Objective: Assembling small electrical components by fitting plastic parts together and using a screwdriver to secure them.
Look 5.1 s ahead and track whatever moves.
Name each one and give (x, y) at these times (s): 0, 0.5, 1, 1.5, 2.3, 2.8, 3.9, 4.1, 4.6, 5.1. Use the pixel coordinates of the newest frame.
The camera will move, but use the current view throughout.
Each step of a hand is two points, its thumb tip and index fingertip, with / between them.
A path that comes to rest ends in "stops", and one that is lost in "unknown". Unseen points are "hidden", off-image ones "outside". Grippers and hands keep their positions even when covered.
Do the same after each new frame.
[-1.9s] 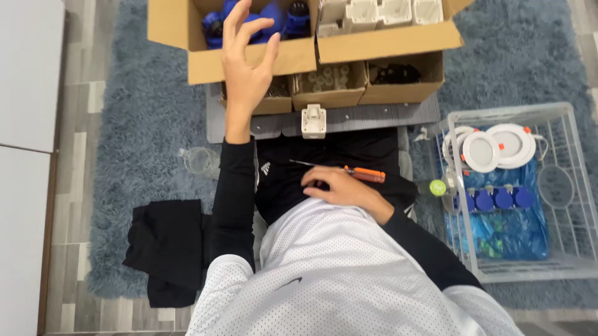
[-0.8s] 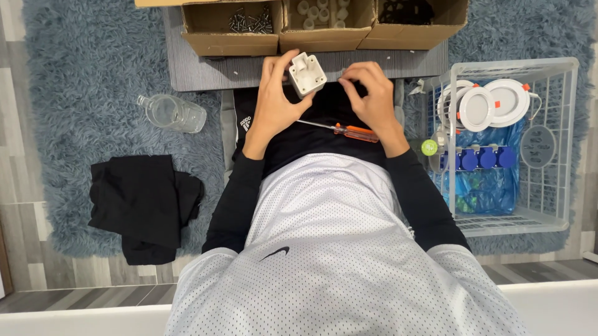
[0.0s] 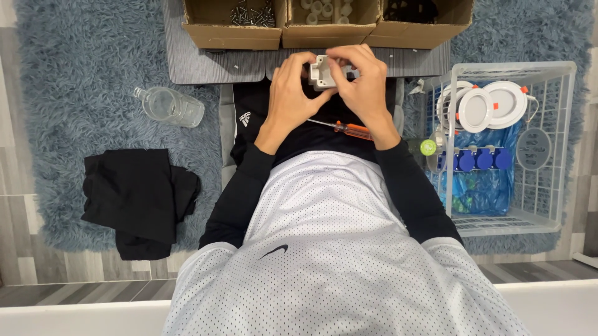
white plastic socket housing: (324, 72) (321, 75) (317, 81) (317, 85) stops
right hand: (330, 65)/(328, 54) (324, 62)/(320, 59) (325, 64)/(320, 62) (324, 70)/(317, 67) (321, 74)/(314, 73) (323, 71)/(318, 70) stops

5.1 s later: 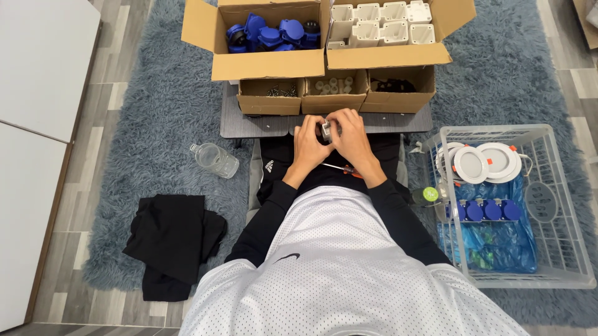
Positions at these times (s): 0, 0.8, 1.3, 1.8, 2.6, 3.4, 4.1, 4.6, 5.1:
right hand: (332, 123)/(327, 120) (333, 124)/(329, 123) (348, 120)/(345, 115) (337, 131)/(335, 127) (331, 129)/(329, 127) (357, 112)/(354, 107) (341, 123)/(337, 119) (335, 127)/(333, 126) (337, 127)/(333, 127)

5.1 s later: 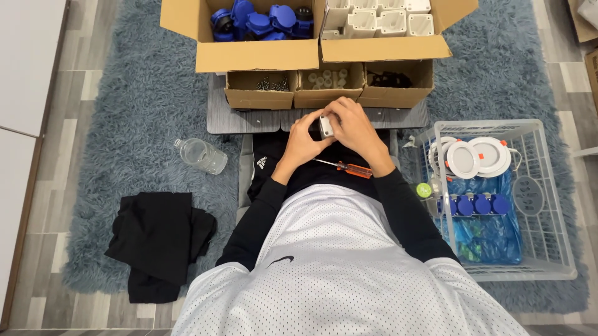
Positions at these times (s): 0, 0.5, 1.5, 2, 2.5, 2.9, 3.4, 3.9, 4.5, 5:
right hand: (330, 117)/(326, 117) (331, 116)/(327, 117) (332, 115)/(327, 115) (331, 117)/(327, 115) (331, 116)/(326, 115) (332, 117)/(327, 115) (333, 117)/(328, 116) (334, 117)/(328, 117) (352, 121)/(347, 119) (343, 124)/(341, 122)

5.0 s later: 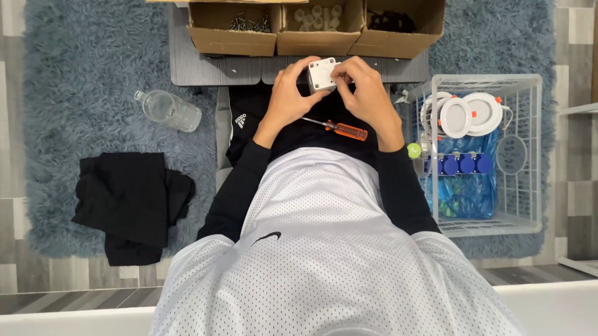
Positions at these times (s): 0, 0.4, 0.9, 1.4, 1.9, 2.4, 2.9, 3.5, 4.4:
white plastic socket housing: (322, 75) (321, 76) (321, 77) (303, 83) (315, 91) (319, 99) (315, 99) (316, 94) (320, 100)
left hand: (325, 95)/(318, 60) (326, 96)/(318, 58) (327, 97)/(318, 60) (310, 97)/(288, 54) (312, 104)/(313, 76) (320, 124)/(320, 118) (312, 103)/(311, 67) (294, 97)/(296, 69) (305, 103)/(307, 68)
right hand: (336, 80)/(334, 77) (336, 83)/(330, 83) (337, 84)/(331, 86) (343, 72)/(338, 69) (344, 73)/(338, 71) (327, 104)/(324, 73) (317, 122)/(317, 80) (319, 115)/(317, 91) (318, 116)/(320, 89)

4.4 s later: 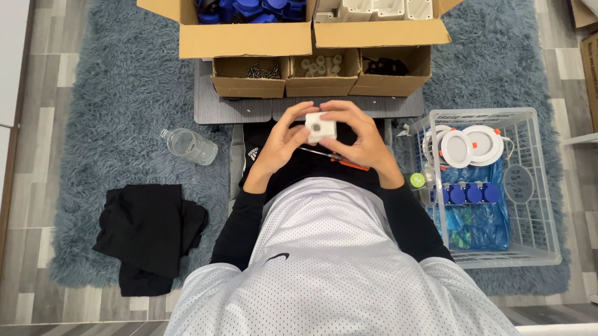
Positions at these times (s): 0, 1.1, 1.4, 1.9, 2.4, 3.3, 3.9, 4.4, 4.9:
left hand: (308, 130)/(309, 102) (314, 137)/(309, 107) (308, 132)/(309, 103) (308, 131)/(304, 98) (314, 142)/(306, 103) (298, 124)/(305, 104) (305, 134)/(303, 101) (315, 146)/(309, 103) (314, 145)/(313, 113)
right hand: (319, 140)/(320, 117) (324, 131)/(322, 102) (317, 139)/(316, 109) (319, 139)/(320, 104) (319, 134)/(318, 106) (316, 140)/(314, 109) (319, 138)/(317, 111) (317, 137)/(318, 107) (320, 139)/(321, 103)

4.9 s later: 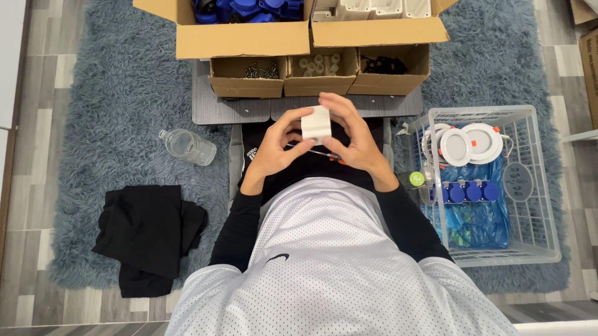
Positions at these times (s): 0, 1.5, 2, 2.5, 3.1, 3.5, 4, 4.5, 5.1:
white plastic socket housing: (316, 124) (319, 117) outside (328, 8) stops
assembled white socket with blue cap: (491, 190) (491, 190) (491, 190) (491, 190) (491, 190) (491, 190) (487, 188) (487, 187) (476, 98)
left hand: (313, 143)/(312, 111) (314, 140)/(313, 116) (311, 140)/(314, 127) (313, 142)/(317, 125) (329, 159)/(333, 147) (327, 163)/(328, 154) (325, 163)/(323, 153) (325, 164)/(326, 153) (325, 151)/(326, 137)
right hand: (320, 138)/(320, 101) (325, 118)/(324, 88) outside (334, 13)/outside (500, 138)/(512, 131) (458, 196)/(468, 212) (481, 184)/(495, 207) (491, 175)/(497, 181) (450, 129)/(473, 92)

